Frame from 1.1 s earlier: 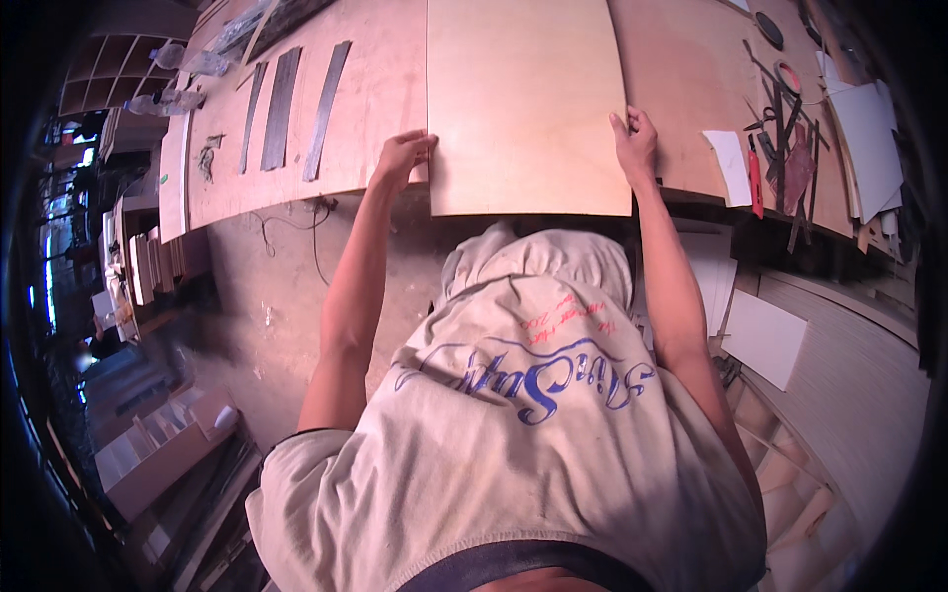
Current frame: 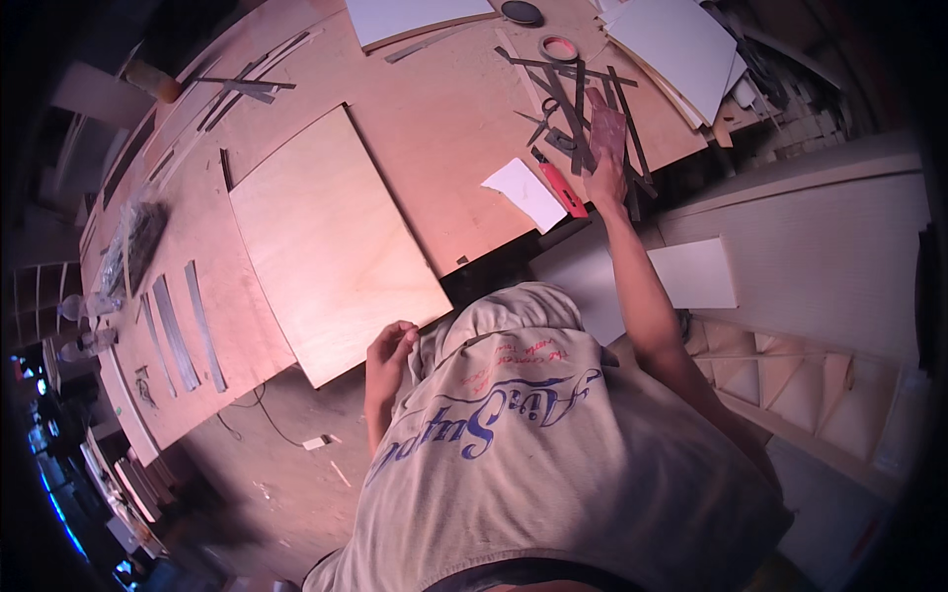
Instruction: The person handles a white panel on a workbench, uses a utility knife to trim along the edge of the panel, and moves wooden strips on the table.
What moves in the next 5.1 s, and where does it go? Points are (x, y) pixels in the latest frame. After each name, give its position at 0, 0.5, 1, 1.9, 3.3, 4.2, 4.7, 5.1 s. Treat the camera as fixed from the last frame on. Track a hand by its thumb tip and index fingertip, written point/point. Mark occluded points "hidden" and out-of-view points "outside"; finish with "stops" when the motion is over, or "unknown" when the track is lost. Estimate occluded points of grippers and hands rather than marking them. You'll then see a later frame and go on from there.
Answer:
light wooden edging strip: hidden (411, 208) (353, 359) (391, 344) (378, 348) stops
left hand: (414, 333)/(414, 328) (361, 277)/(356, 243) (293, 392)/(282, 379) (341, 366)/(342, 362) (332, 367)/(332, 359) (323, 371)/(328, 360) (358, 351)/(362, 348) (352, 353)/(355, 353)
right hand: (587, 168)/(599, 151) (512, 219)/(498, 196) (455, 311)/(433, 295) (454, 318)/(445, 313) (438, 322)/(435, 319) (431, 320)/(431, 317) stops

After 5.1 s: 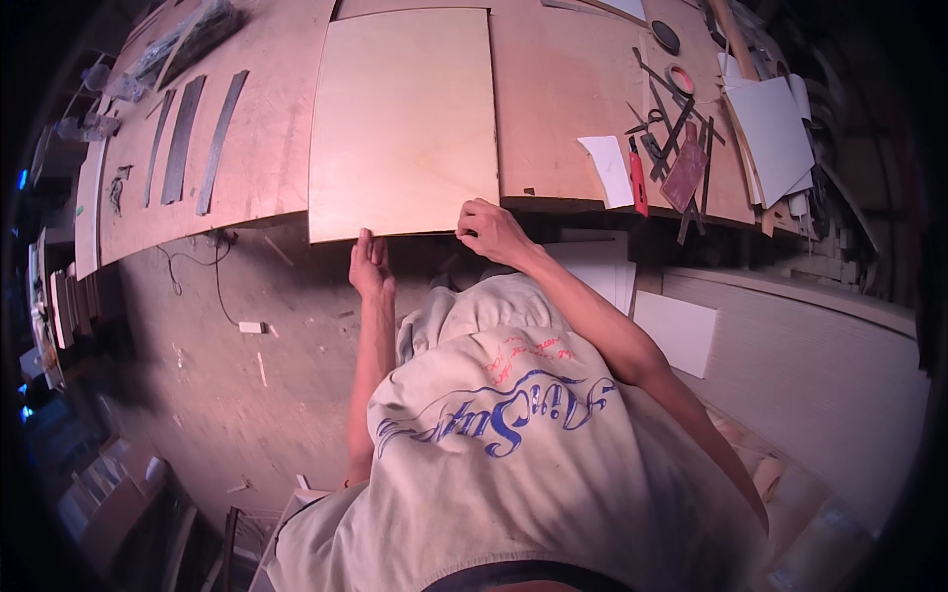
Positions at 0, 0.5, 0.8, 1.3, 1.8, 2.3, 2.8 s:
left hand: (362, 233)/(365, 235) (349, 236)/(353, 234) (447, 244)/(441, 242) (488, 219)/(484, 223) (343, 210)/(350, 215) (295, 263)/(297, 257) (224, 235)/(197, 250)
right hand: (465, 235)/(466, 234) (412, 134)/(427, 114) (409, 134)/(423, 120) (420, 123)/(431, 106) (438, 100)/(445, 83) (487, 128)/(502, 99) (597, 177)/(624, 148)

